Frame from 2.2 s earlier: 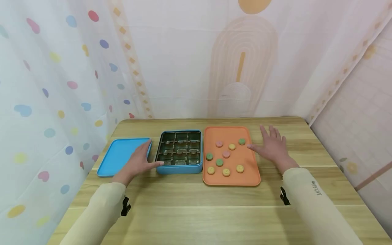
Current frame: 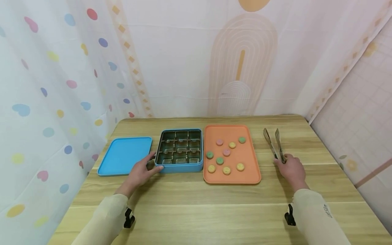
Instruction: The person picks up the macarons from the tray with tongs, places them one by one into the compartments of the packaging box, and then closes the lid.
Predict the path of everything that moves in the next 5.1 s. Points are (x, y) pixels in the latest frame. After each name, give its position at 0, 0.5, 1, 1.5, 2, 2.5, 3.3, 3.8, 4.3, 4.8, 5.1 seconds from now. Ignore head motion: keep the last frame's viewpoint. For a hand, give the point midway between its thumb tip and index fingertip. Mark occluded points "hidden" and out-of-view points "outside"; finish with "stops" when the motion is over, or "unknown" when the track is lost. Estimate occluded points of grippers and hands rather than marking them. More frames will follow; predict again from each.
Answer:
metal tongs: (276, 147) (276, 147) (276, 145) (272, 138) (264, 137) (257, 137) (260, 159) (265, 166) stops
right hand: (270, 157) (271, 160) (275, 159) (270, 152) (261, 145) (256, 145) (264, 161) (268, 167) stops

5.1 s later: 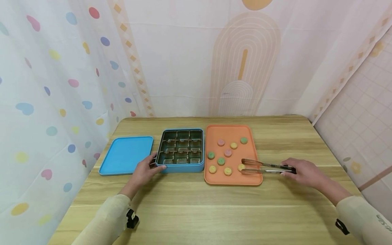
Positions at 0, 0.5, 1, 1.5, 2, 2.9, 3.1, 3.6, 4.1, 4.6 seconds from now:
metal tongs: (268, 167) (266, 167) (265, 163) (267, 163) (251, 153) (216, 155) (216, 155) (219, 153) (235, 150) (249, 156)
yellow macaron: (241, 167) (243, 166) (244, 163) (244, 161) (229, 151) (195, 160) stops
right hand: (271, 169) (268, 168) (269, 166) (269, 165) (254, 157) (220, 156) (220, 156) (223, 155) (236, 154) (250, 158)

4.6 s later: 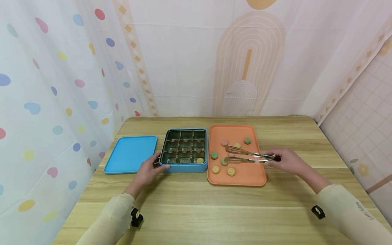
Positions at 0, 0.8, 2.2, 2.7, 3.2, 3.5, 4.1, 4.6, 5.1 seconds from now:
metal tongs: (252, 157) (258, 165) (257, 166) (238, 152) (207, 153) (203, 154) (211, 149) (235, 154) (241, 166)
yellow macaron: (231, 171) (231, 171) (235, 165) (216, 150) (187, 153) (185, 162) stops
right hand: (254, 158) (260, 166) (260, 166) (241, 156) (212, 156) (207, 157) (217, 153) (237, 157) (243, 168)

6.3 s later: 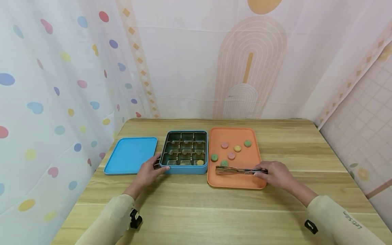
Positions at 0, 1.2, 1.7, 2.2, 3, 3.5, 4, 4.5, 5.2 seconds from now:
metal tongs: (241, 171) (224, 153) (196, 153) (188, 155) (208, 146) (229, 147) (245, 158) (248, 166) (247, 166)
yellow macaron: (219, 171) (202, 151) (173, 153) (170, 164) stops
right hand: (244, 173) (227, 157) (203, 156) (193, 155) (212, 150) (231, 152) (246, 162) (251, 168) (250, 168)

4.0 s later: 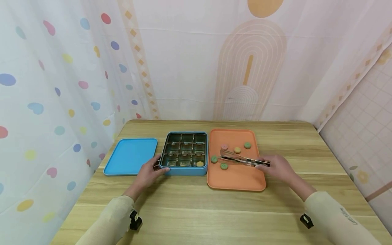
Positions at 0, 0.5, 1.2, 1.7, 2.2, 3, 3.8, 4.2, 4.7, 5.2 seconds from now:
metal tongs: (244, 160) (247, 167) (247, 167) (247, 165) (240, 152) (217, 145) (222, 144) (233, 145) (251, 155) (253, 161)
green macaron: (224, 166) (224, 166) (226, 164) (226, 162) (219, 147) (198, 142) (199, 154) stops
right hand: (246, 164) (250, 169) (250, 170) (250, 168) (242, 158) (219, 149) (224, 149) (235, 151) (252, 160) (255, 165)

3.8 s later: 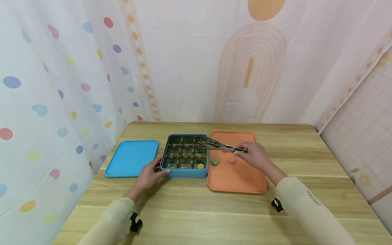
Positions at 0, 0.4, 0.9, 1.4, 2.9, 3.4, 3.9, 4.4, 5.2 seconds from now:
metal tongs: (222, 146) (234, 147) (252, 157) (253, 163) (242, 150) (217, 145) (204, 147) (205, 145) (227, 143)
pink macaron: (232, 160) (232, 160) (232, 160) (232, 160) (221, 146) (198, 141) (185, 144) (185, 156) (185, 156)
right hand: (225, 151) (235, 152) (253, 162) (255, 167) (244, 155) (219, 150) (206, 151) (208, 149) (229, 149)

